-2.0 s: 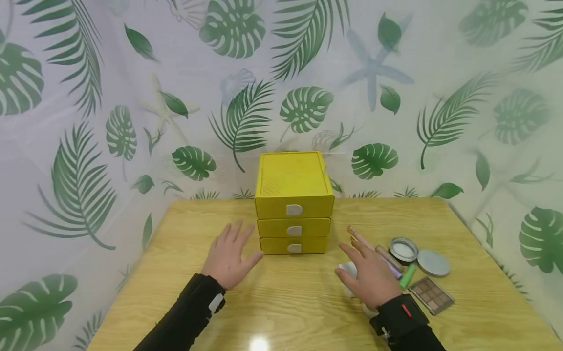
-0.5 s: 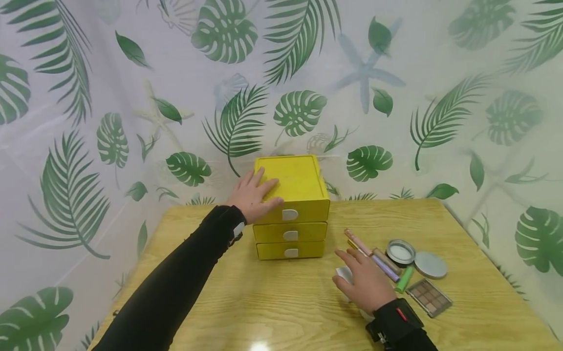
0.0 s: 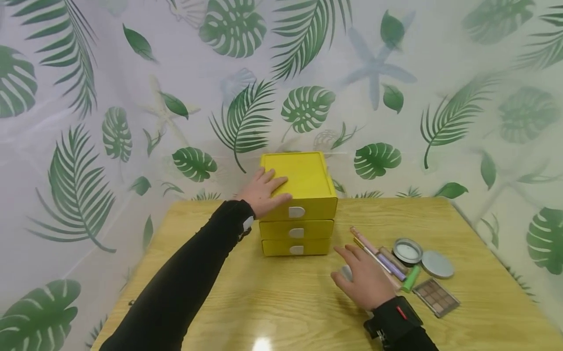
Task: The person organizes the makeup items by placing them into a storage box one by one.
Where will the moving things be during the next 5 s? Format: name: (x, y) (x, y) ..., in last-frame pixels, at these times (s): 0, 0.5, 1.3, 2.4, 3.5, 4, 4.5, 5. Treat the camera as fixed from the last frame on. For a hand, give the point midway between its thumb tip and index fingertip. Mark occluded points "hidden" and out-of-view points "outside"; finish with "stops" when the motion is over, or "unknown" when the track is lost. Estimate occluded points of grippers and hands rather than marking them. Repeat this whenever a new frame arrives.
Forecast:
yellow drawer with white handle: (298, 209) (298, 209) (296, 209) (299, 211) (301, 220) (302, 223) (302, 227) (303, 230)
right hand: (336, 251) (316, 235) (299, 213) (301, 212) (304, 226) (305, 235) (306, 241) (306, 249)

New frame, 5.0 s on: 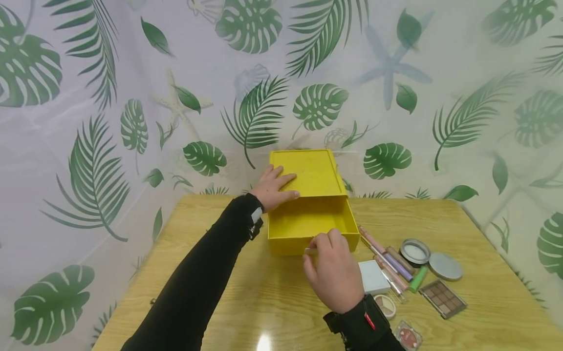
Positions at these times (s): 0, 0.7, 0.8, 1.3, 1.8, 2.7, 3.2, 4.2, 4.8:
right hand: (316, 246) (315, 248) (315, 248) (320, 248) (334, 257) (361, 262) (362, 262) (360, 270) (360, 271)

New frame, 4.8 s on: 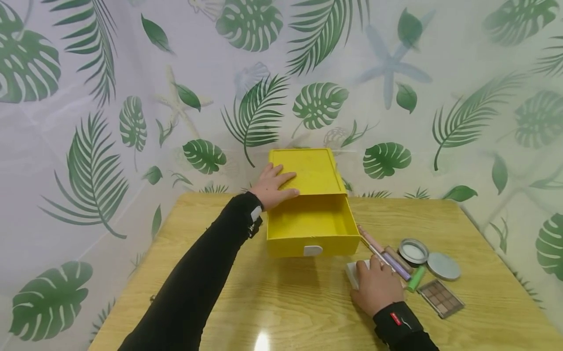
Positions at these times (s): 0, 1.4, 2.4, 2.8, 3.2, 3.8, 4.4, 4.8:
small white square box: (361, 274) (354, 273) (378, 235) (376, 220) (349, 211) (303, 216) (291, 221) (284, 221)
right hand: (358, 270) (353, 263) (379, 229) (377, 217) (354, 210) (314, 215) (299, 217) (293, 219)

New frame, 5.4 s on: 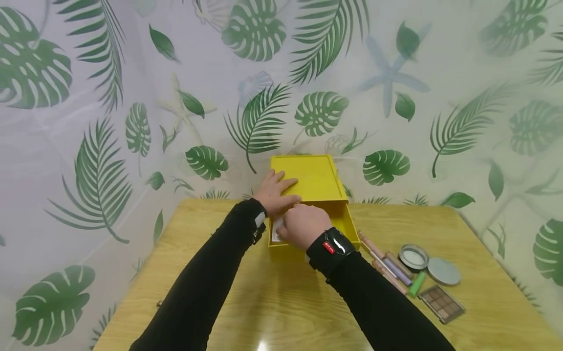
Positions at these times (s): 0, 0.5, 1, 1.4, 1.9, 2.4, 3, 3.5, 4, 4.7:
right hand: (292, 227) (297, 227) (297, 227) (298, 226) (300, 218) (321, 207) (353, 208) (379, 227) (394, 241) (404, 245)

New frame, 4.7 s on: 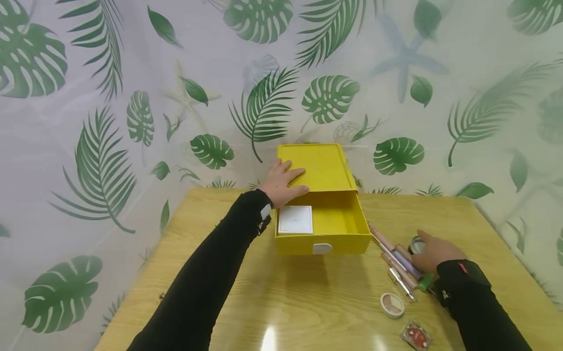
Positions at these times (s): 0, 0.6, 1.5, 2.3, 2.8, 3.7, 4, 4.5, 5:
round black powder jar with clear lid: (419, 247) (418, 248) (418, 249) (419, 247) (418, 245) (394, 213) (387, 207) (369, 203) (348, 208)
right hand: (415, 239) (415, 238) (415, 241) (414, 239) (412, 234) (388, 202) (383, 197) (365, 194) (347, 201)

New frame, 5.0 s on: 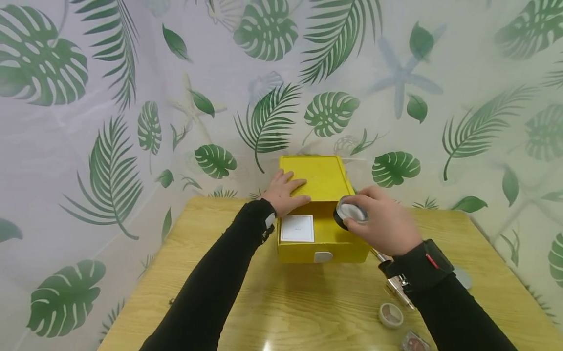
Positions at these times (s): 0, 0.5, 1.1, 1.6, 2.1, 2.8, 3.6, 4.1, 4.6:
round black powder jar with clear lid: (350, 214) (336, 221) (329, 228) (326, 223) (323, 219) stops
right hand: (348, 209) (334, 217) (328, 222) (330, 218) (328, 217) (333, 216) (382, 219) (417, 238) (442, 256)

